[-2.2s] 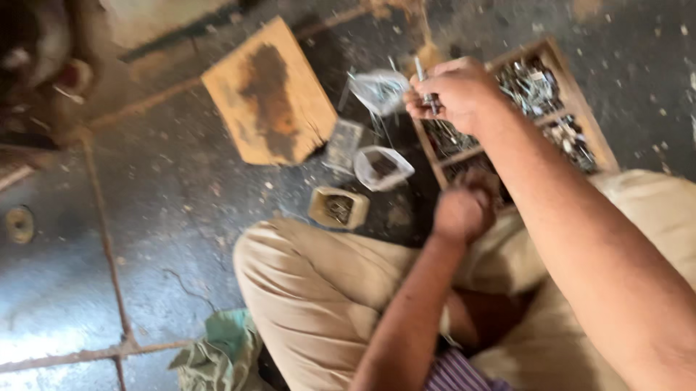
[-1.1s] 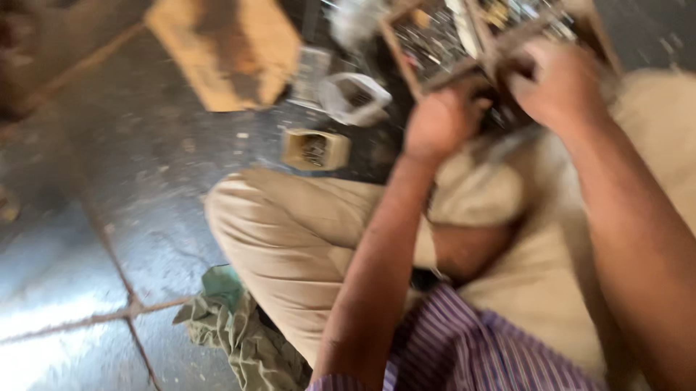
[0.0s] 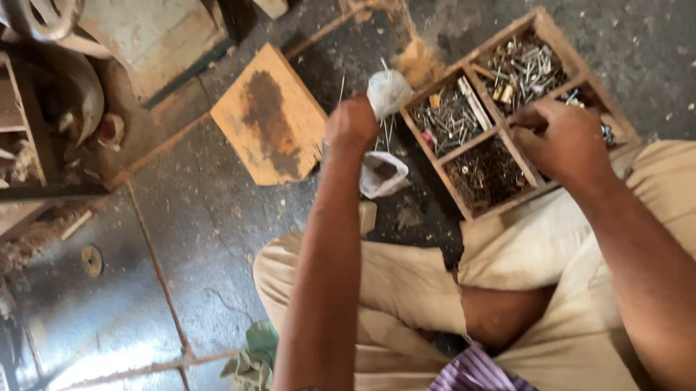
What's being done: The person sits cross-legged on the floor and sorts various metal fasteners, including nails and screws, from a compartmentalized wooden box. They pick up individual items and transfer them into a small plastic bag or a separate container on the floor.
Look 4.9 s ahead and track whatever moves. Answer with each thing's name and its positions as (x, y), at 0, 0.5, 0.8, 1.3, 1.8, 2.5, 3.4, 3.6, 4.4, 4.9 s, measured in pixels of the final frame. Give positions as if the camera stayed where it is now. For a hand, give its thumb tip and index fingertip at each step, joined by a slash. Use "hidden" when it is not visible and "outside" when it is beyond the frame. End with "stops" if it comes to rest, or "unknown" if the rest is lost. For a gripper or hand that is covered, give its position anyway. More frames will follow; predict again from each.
left hand: (366, 113)/(365, 105) (467, 148)/(460, 130) (483, 148)/(463, 138) (470, 169)/(465, 176) (449, 157)/(446, 163) (462, 173)/(457, 178) (449, 158)/(448, 161) (460, 159)/(462, 165) (465, 161)/(464, 164) (472, 158)/(465, 163)
right hand: (516, 131)/(519, 117) (467, 148)/(468, 133) (489, 157)/(487, 131) (509, 140)/(510, 131) (506, 141)/(508, 128) (496, 141)/(488, 136) (533, 133)/(524, 130) (530, 125)/(527, 119) (539, 116)/(536, 111) (534, 118)/(533, 112)

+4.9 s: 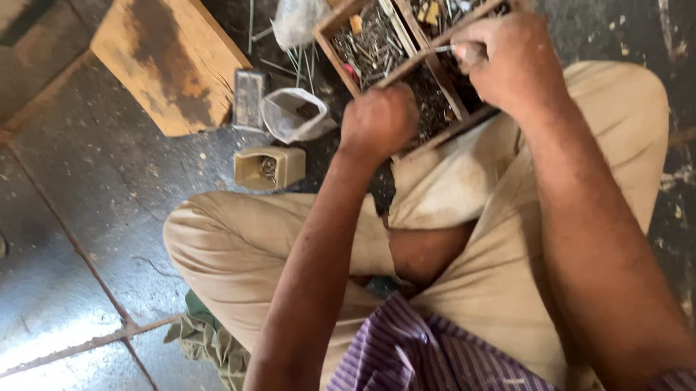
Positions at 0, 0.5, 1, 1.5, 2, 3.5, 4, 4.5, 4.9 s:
long silver screw: (442, 49) (438, 58) (451, 55) (458, 45) (446, 64) (446, 48) (452, 38) (459, 27) hidden
left hand: (402, 104)/(397, 110) (408, 114)/(406, 122) (414, 101)/(411, 100) (417, 91)/(400, 96) unknown
right hand: (462, 55)/(461, 48) (462, 53)/(463, 50) (470, 50)/(470, 49) (474, 47)/(477, 42) (474, 62)/(479, 58) (459, 47)/(464, 39) (359, 30)/(367, 36) (483, 49)/(474, 42) (435, 52)/(446, 57)

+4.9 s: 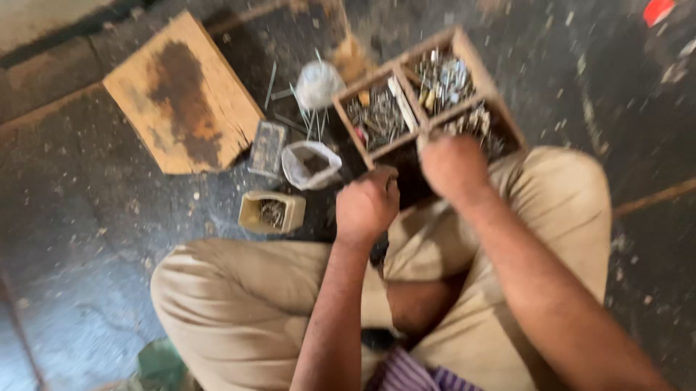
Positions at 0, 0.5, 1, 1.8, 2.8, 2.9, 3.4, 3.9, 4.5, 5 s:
long silver screw: hidden hidden hidden (444, 145) (433, 171) (434, 164) (429, 159) (423, 153) (456, 143) hidden
small brown stick-like piece: hidden hidden hidden hidden hidden hidden (385, 189) (310, 230) stops
left hand: (394, 183)/(394, 174) (388, 190)/(389, 182) (386, 202)/(383, 196) (397, 198)/(396, 187) (415, 205)/(409, 201) (419, 200)/(415, 195) (400, 197)/(399, 172) (404, 198)/(402, 192) (431, 177)/(426, 173) (439, 137)/(425, 138)
right hand: (427, 146)/(435, 151) (439, 185)/(441, 192) (428, 179)/(433, 174) (458, 154)/(458, 155) (443, 170)/(450, 164) (444, 168)/(452, 164) (434, 172)/(440, 171) (437, 157)/(444, 153) (468, 144)/(472, 145) unknown

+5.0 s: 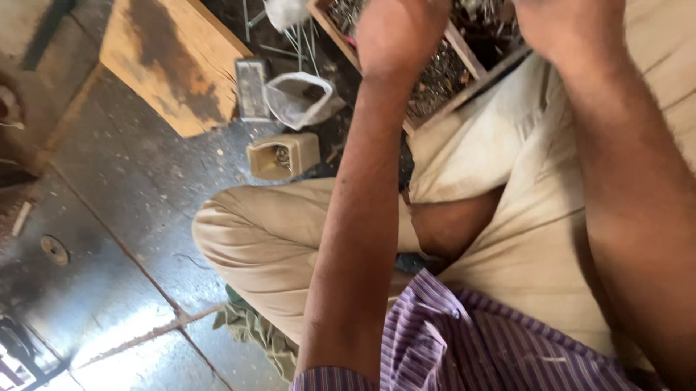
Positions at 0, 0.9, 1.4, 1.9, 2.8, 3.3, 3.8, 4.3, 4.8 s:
long silver screw: hidden hidden (439, 55) hidden hidden hidden (420, 68) (419, 75) (419, 82)
left hand: (440, 11)/(422, 18) (423, 2)/(412, 2) outside (336, 174)/(336, 158) (358, 187)/(351, 170) (357, 190)/(350, 174) (359, 187)/(351, 172) (364, 193)/(357, 178) (362, 191)/(353, 178)

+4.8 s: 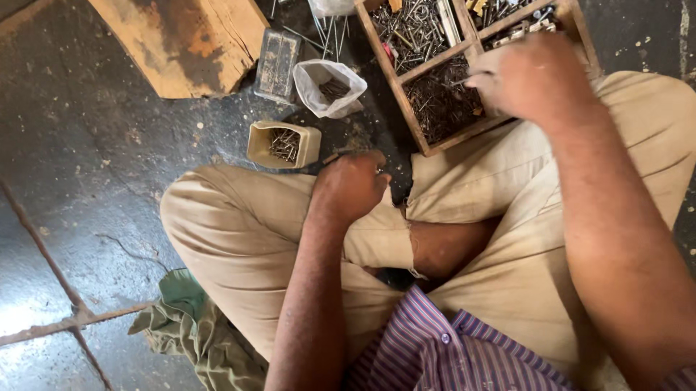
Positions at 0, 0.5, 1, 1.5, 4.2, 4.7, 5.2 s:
long silver screw: (459, 83) (479, 70) (504, 37) hidden hidden hidden hidden
left hand: (389, 176)/(381, 162) (424, 129)/(419, 131) (439, 98)/(436, 104) (486, 29)/(475, 4) (466, 99)/(470, 87) (473, 98)/(471, 98) (476, 31)/(469, 30)
right hand: (473, 88)/(481, 81) (493, 70)/(506, 58) (529, 41)/(537, 30) unknown

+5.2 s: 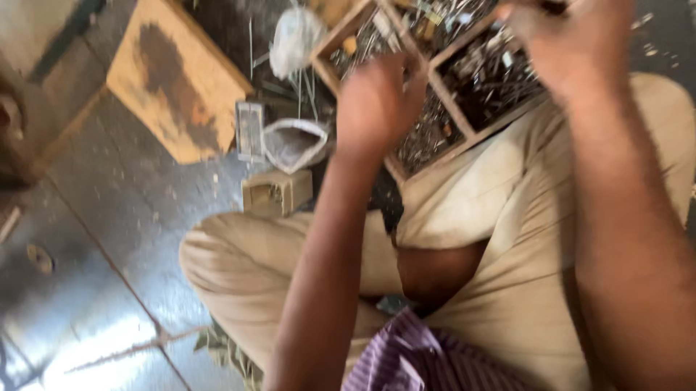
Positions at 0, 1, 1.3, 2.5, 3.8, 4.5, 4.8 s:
long silver screw: hidden (442, 45) (436, 55) (456, 34) (463, 33) stops
left hand: (416, 66)/(413, 62) (422, 122)/(422, 99) (417, 138)/(412, 115) (417, 79)/(412, 85) (417, 133)/(434, 118) (409, 114)/(423, 90) (397, 101)/(415, 79)

